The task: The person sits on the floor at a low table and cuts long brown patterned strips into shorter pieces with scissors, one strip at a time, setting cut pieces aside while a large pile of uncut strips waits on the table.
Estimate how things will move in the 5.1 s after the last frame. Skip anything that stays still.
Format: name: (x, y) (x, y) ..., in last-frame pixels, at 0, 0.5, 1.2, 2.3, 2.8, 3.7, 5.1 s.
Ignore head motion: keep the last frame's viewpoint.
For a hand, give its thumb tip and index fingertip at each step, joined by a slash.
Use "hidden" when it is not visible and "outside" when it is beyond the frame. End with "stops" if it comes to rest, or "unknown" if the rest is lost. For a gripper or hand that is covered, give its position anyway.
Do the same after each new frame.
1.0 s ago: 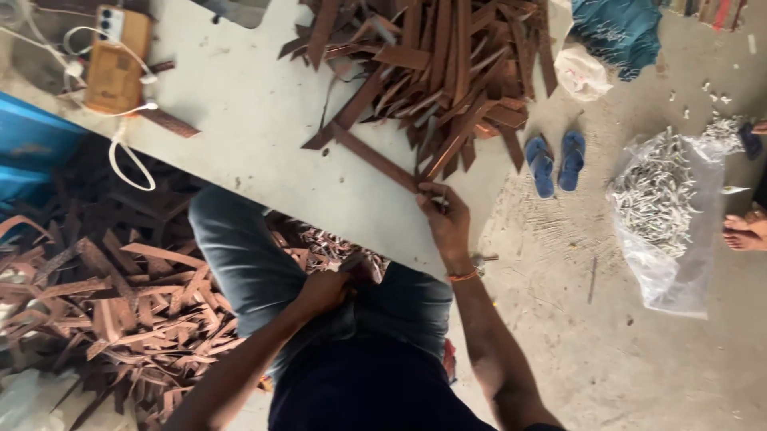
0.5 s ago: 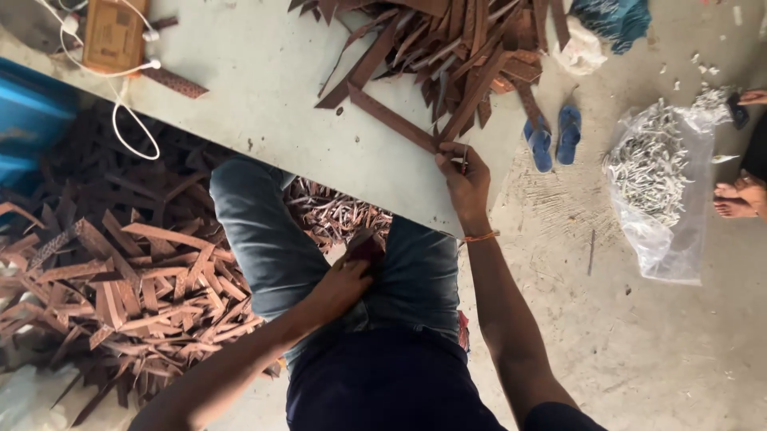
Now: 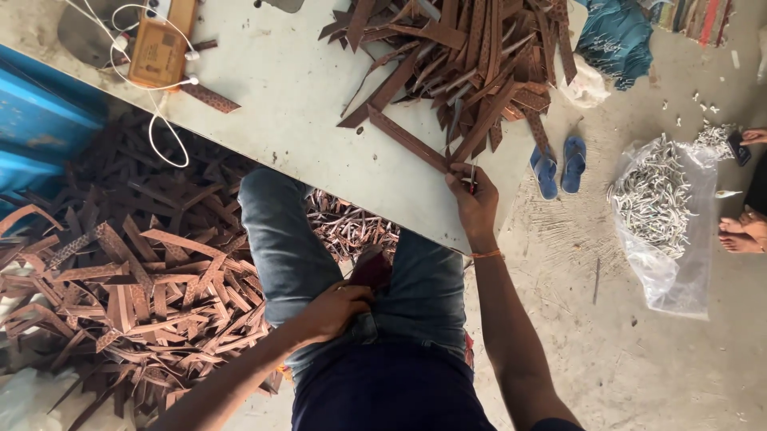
V-shaped brown patterned strip: (439, 162) (438, 165) (438, 168) (408, 189) (382, 193) (382, 186) (392, 190)
small metal scissors: (471, 180) (471, 186) (471, 190) (430, 215) (430, 216) (439, 205) (405, 209)
dark maroon pouch: (372, 269) (372, 270) (380, 269) (377, 255) stops
left hand: (353, 318)/(369, 312) (357, 308)/(368, 305) (373, 311)/(367, 294) (387, 290)/(393, 278) (387, 208)/(379, 193) (381, 178)/(375, 166) (384, 207)/(384, 200)
right hand: (448, 177)/(453, 169) (449, 180)/(454, 172) (450, 183)/(455, 175) (419, 219)/(418, 204) (424, 215)/(427, 200) (426, 199)/(426, 183) (403, 212)/(416, 210)

